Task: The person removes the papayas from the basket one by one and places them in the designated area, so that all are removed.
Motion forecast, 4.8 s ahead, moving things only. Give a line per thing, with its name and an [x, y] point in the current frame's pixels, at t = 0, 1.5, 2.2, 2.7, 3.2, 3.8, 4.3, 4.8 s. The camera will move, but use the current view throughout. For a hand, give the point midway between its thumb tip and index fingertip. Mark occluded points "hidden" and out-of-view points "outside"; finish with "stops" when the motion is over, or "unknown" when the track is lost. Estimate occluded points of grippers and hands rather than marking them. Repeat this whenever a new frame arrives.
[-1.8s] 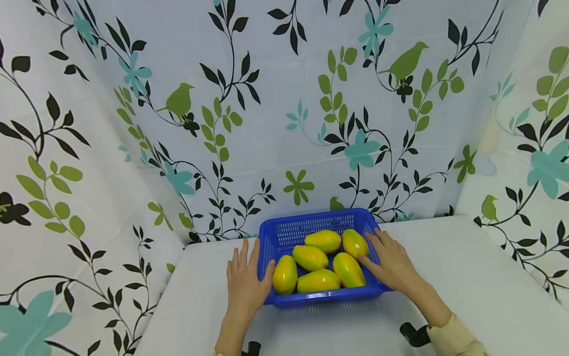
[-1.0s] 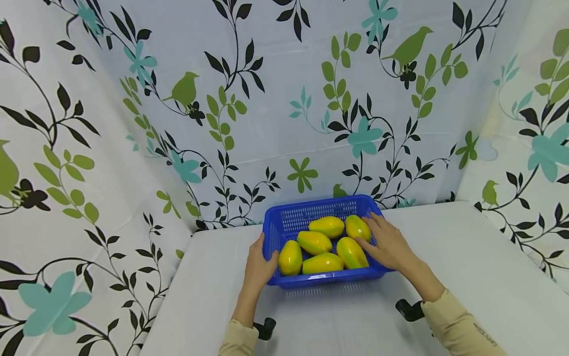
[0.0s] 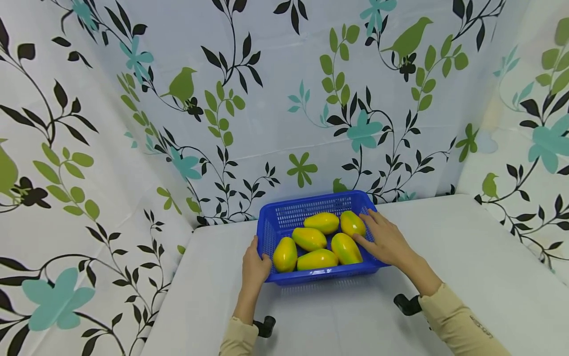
yellow papaya: [352, 224] [352, 224] [329, 222] [326, 224] [327, 225] [329, 208] [358, 191] [369, 211]
left hand: [255, 245] [240, 252] stops
right hand: [352, 224] [334, 225] [318, 220] [320, 226] [322, 227] [326, 211] [355, 195] [365, 212]

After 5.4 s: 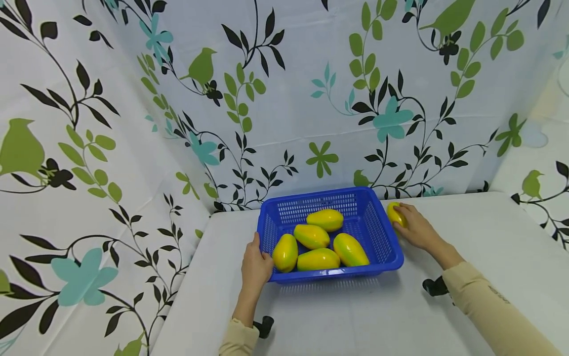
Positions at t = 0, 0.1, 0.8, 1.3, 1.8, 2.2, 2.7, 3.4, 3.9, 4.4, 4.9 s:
yellow papaya: [326, 220] [326, 220] [326, 220] [326, 220] [326, 220] [323, 220] [320, 220] [323, 211] [348, 193] [387, 185] [424, 199]
right hand: [389, 214] [388, 212] [371, 193] [345, 189] [321, 200] [315, 212] [314, 217] [321, 208] [347, 190] [387, 183] [423, 197]

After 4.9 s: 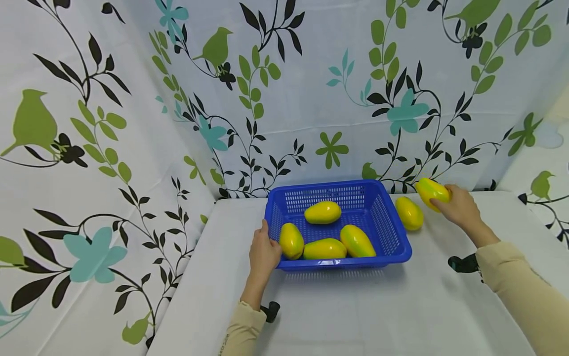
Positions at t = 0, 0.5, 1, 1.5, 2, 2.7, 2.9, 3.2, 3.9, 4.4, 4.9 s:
yellow papaya: [434, 195] [432, 207] [428, 208] stops
yellow papaya: [323, 213] [323, 213] [323, 213] [323, 213] [323, 213] [311, 213] [311, 214] [310, 212] [306, 214] [305, 214] [333, 200]
right hand: [433, 193] [433, 205] [425, 195] [397, 181] [359, 178] [321, 201] [321, 206] [321, 209] [314, 211] [313, 211] [337, 197]

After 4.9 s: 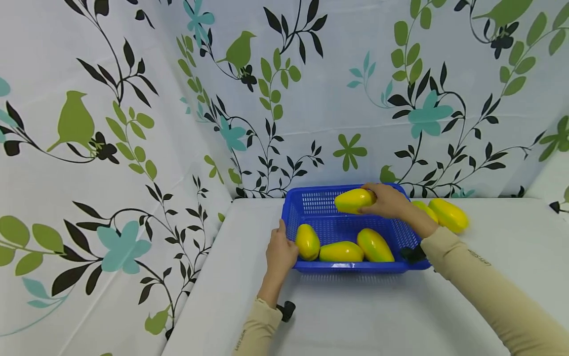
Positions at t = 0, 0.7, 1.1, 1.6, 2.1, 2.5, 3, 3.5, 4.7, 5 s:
yellow papaya: [355, 201] [413, 193] [447, 194] [491, 206] [486, 220] [482, 220] stops
right hand: [355, 199] [414, 192] [450, 194] [496, 210] [492, 225] [486, 218] [438, 187] [367, 189] [324, 243] [324, 251]

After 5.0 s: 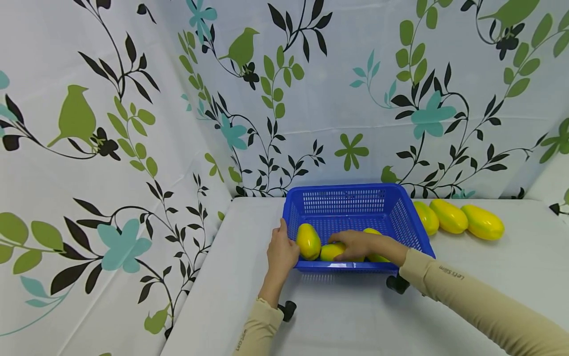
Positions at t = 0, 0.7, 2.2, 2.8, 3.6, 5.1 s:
yellow papaya: [340, 252] [341, 240] [457, 241] [451, 260] stops
right hand: [325, 251] [326, 236] [442, 230] [432, 250] [429, 226] [320, 217]

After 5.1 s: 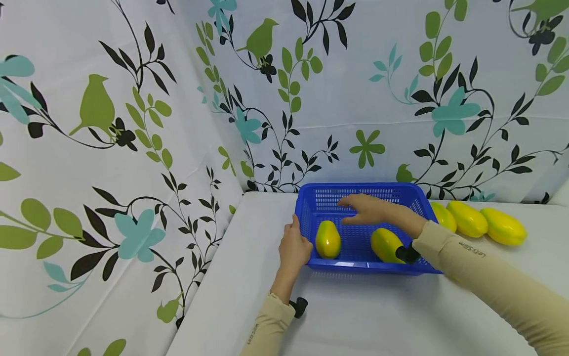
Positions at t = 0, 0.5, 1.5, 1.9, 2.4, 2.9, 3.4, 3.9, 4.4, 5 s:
yellow papaya: [328, 240] [327, 240] [326, 240] [335, 231] [360, 226] [432, 219] [487, 237] [507, 256] [500, 264] [507, 267]
right hand: [334, 215] [316, 232] [315, 240] [322, 231] [348, 224] [418, 218] [472, 234] [491, 256] [482, 262] [457, 224]

